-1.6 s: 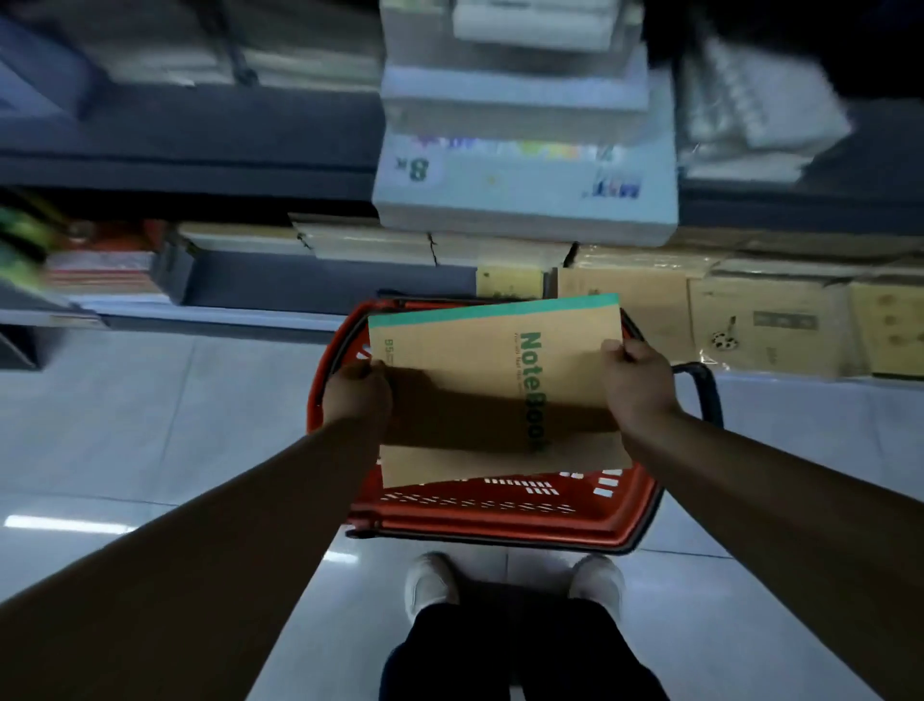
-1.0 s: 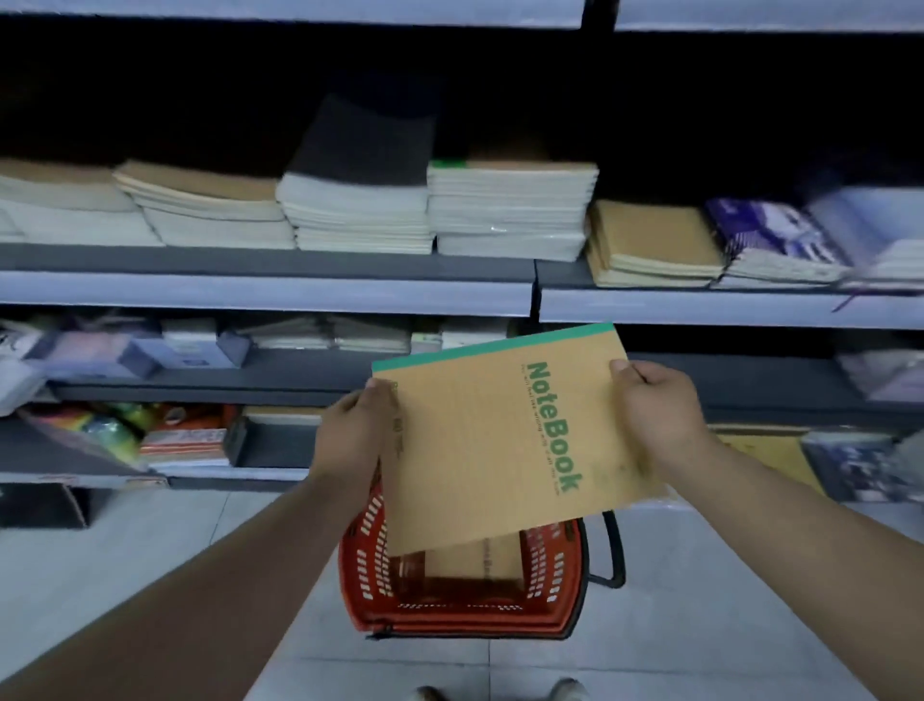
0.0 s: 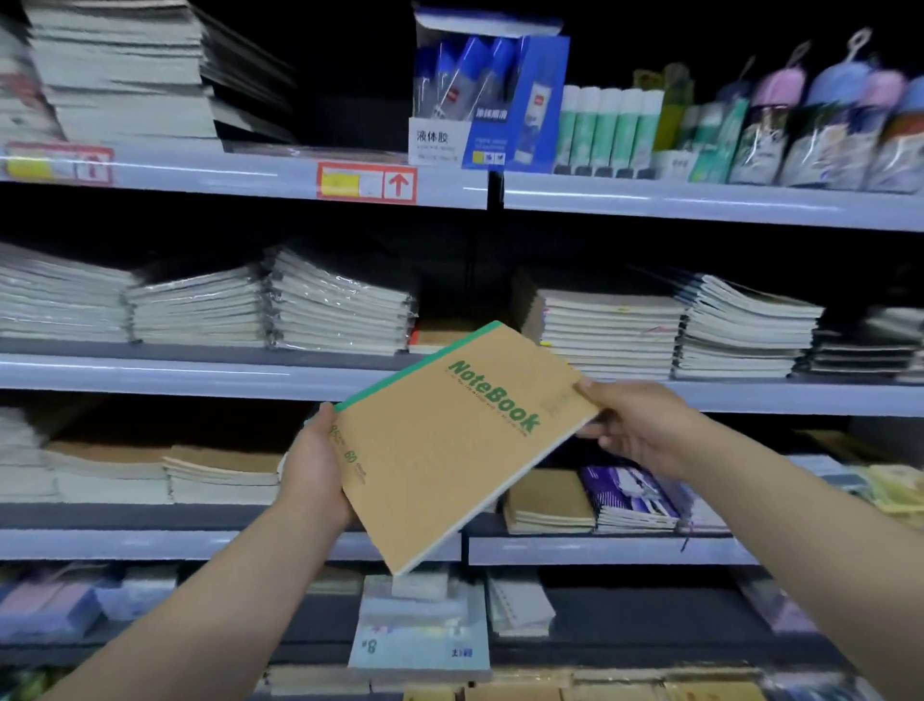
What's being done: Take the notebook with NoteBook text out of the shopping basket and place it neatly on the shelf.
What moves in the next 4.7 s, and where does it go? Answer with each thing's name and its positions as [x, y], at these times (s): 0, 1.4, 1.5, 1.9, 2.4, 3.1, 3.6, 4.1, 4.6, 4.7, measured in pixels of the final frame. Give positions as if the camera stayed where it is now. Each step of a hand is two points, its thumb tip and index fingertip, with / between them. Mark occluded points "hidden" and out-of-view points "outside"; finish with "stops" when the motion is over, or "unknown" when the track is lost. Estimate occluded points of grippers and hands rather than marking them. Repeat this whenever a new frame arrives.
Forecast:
brown notebook with green spine: [455, 438] [465, 365] [465, 366] [470, 347] [469, 327] [472, 316] [467, 316] [457, 324] stops
left hand: [335, 405]/[370, 411] [426, 369]/[400, 358] [435, 384]/[412, 355] [424, 377]/[413, 355] [403, 360]/[405, 357] [398, 342]/[418, 340] [424, 326]/[423, 343] [393, 272]/[427, 291] [371, 349]/[409, 374] [369, 368]/[405, 391]
right hand: [574, 384]/[568, 399] [475, 404]/[518, 347] [479, 417]/[515, 349] [536, 369]/[527, 364] [545, 364]/[531, 366] [512, 354]/[500, 356] [487, 344]/[500, 353] [459, 287]/[460, 299] [484, 332]/[477, 354] [482, 351]/[476, 370]

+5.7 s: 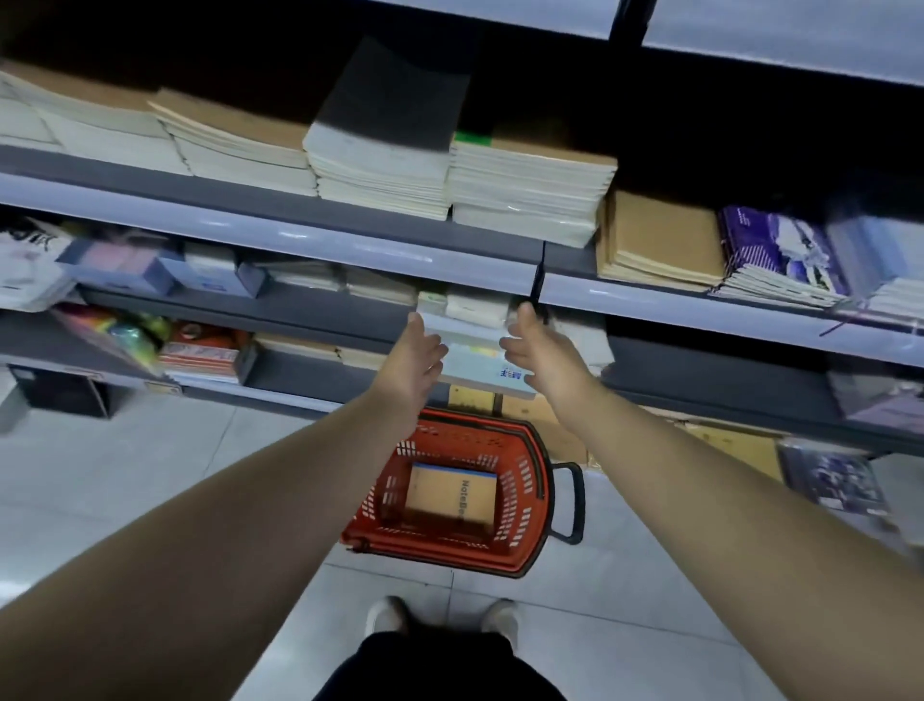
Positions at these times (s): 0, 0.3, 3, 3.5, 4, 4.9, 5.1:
brown notebook with blue spine: [450, 500] [450, 500] [450, 496] [455, 479] [464, 451] [506, 367] [551, 334]
left hand: [336, 388]/[404, 361] [408, 370]/[426, 386] unknown
right hand: [519, 301]/[502, 326] [504, 365]/[489, 387] [489, 487]/[488, 493] unknown

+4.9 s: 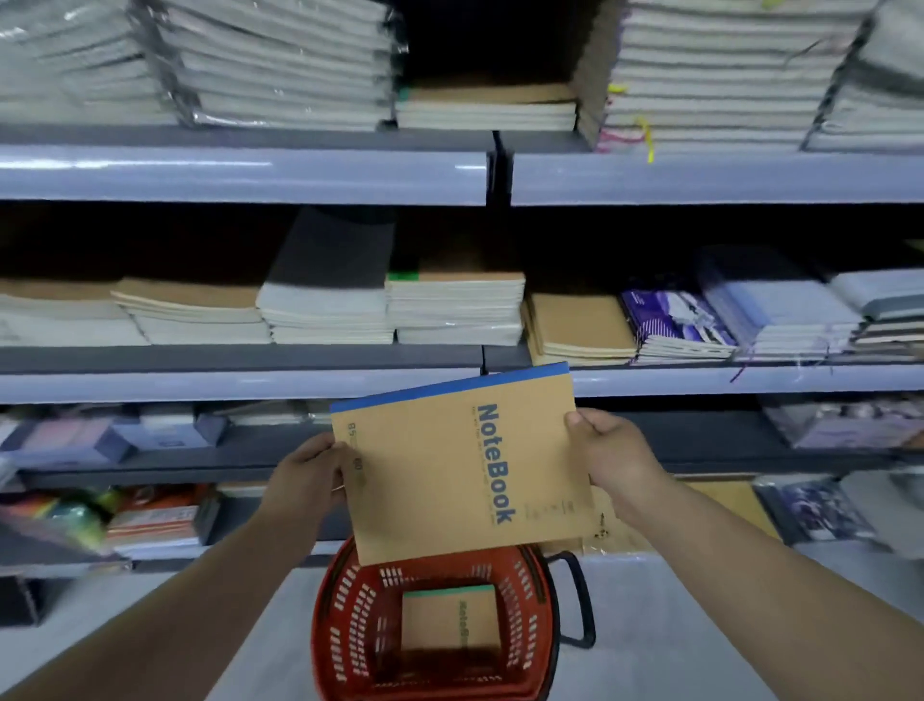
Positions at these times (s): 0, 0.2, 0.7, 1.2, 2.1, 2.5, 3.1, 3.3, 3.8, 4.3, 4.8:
brown notebook with blue spine: [465, 465] [491, 430] [486, 345] [456, 275] [440, 133] [432, 130] [495, 104] [505, 108] [494, 72] [496, 66] [500, 60]
left hand: [345, 457]/[359, 458] [361, 409]/[379, 424] [369, 299]/[407, 312] [340, 244]/[396, 271] [316, 169]/[357, 175] [320, 154]/[348, 146] [422, 131]/[401, 115] [463, 116]/[401, 70] [463, 112]/[420, 87] [447, 95]/[401, 90] [418, 80]/[405, 86]
right hand: [572, 415]/[553, 419] [604, 364]/[589, 370] [620, 218]/[599, 247] [592, 134]/[586, 124] [445, 245]/[454, 128] [528, 289]/[466, 228] [638, 142]/[570, 98] [606, 159]/[595, 118] [604, 205]/[597, 157] [538, 218]/[558, 185] [530, 173]/[559, 167]

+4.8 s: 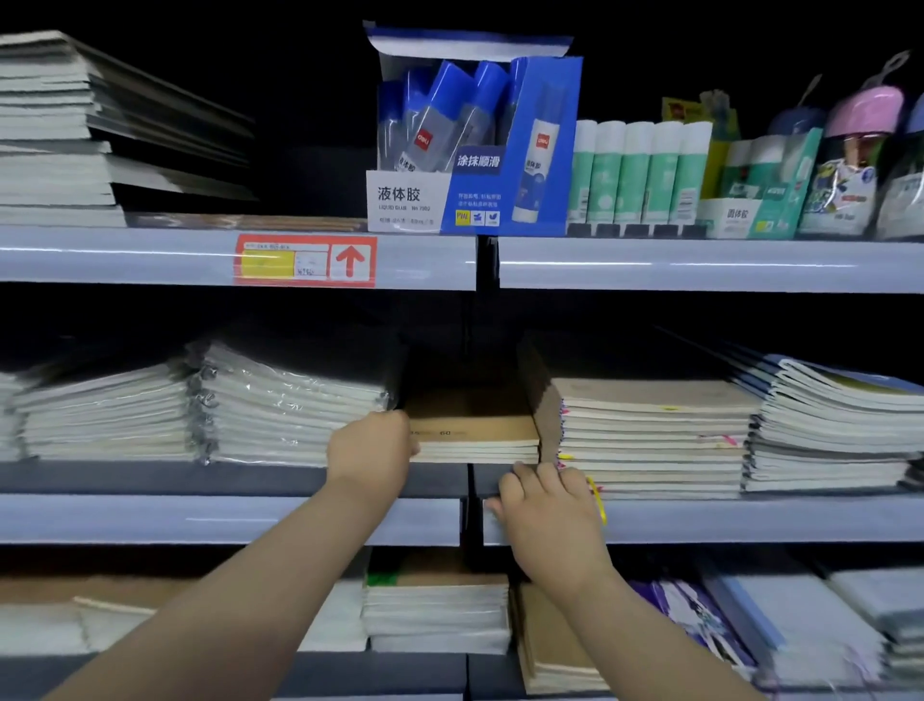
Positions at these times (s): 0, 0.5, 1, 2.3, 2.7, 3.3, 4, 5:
left hand: [402, 432]/[390, 442] [404, 429]/[415, 449] [354, 464]/[408, 485] outside outside outside outside unknown
right hand: [499, 509]/[524, 509] [490, 492]/[511, 488] [469, 563]/[484, 495] outside outside outside outside outside

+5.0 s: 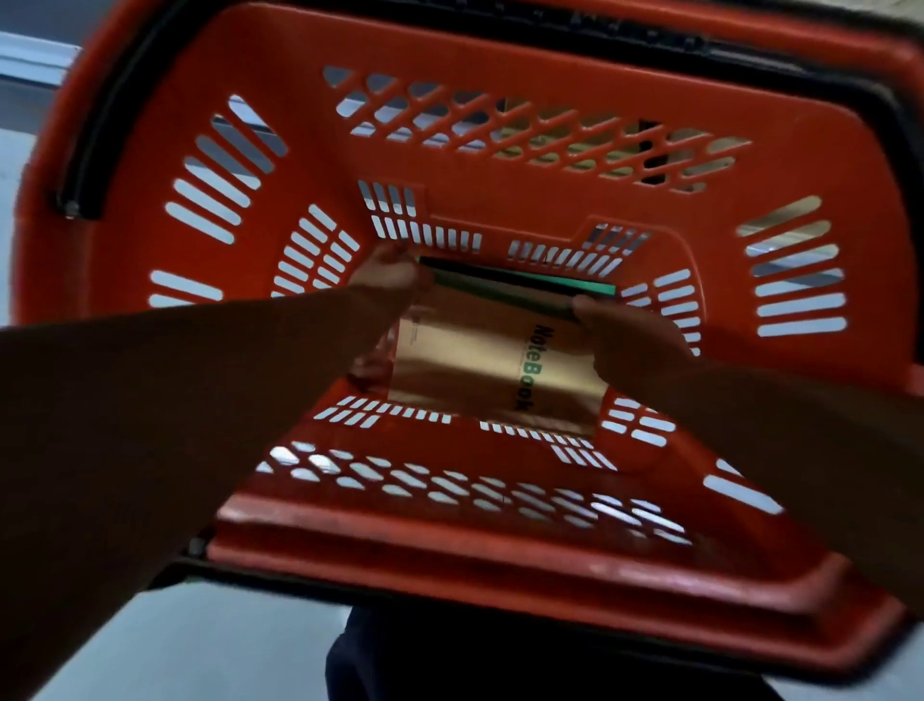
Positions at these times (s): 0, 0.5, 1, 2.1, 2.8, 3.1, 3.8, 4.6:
brown notebook with green spine: [498, 354] [564, 321] hidden hidden hidden hidden hidden hidden

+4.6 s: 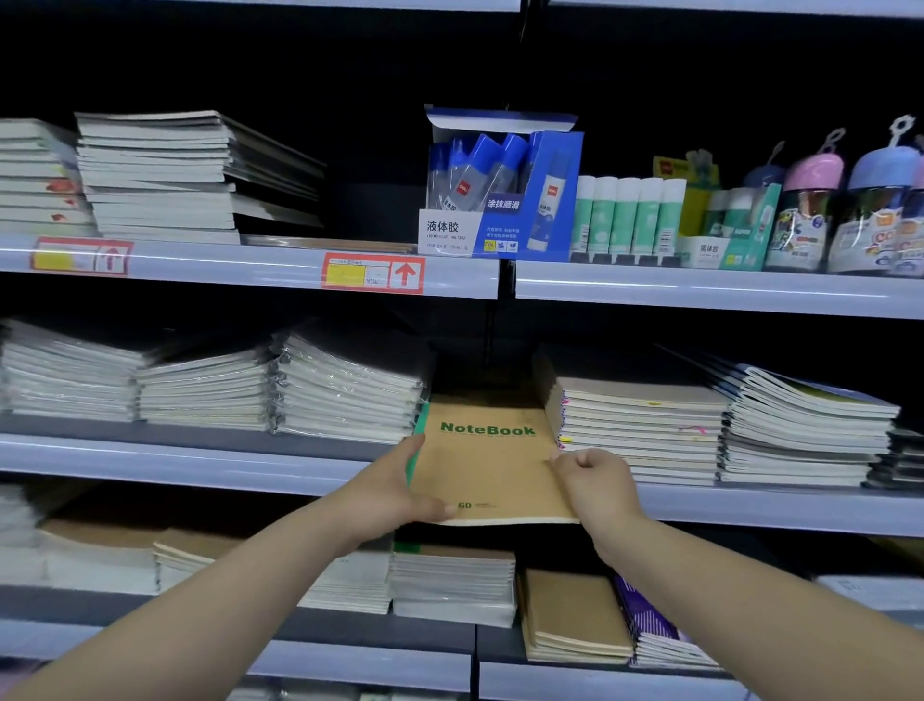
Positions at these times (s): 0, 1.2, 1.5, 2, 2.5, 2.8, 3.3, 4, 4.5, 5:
brown notebook with green spine: [488, 460] [477, 421] [483, 412] [484, 405] [485, 406] [484, 406] [483, 404] [483, 404] hidden hidden
left hand: [456, 512]/[425, 435] [417, 444]/[414, 436] [411, 442]/[418, 445] [426, 438]/[422, 412] [450, 447]/[430, 419] [426, 426]/[424, 413] [390, 407]/[407, 421] [364, 580]/[385, 605] outside outside
right hand: [555, 451]/[561, 479] [527, 446]/[525, 446] [507, 448]/[517, 443] [512, 450]/[515, 438] [511, 455]/[513, 417] [501, 439]/[511, 418] [467, 438]/[494, 411] [415, 614]/[452, 584] outside outside

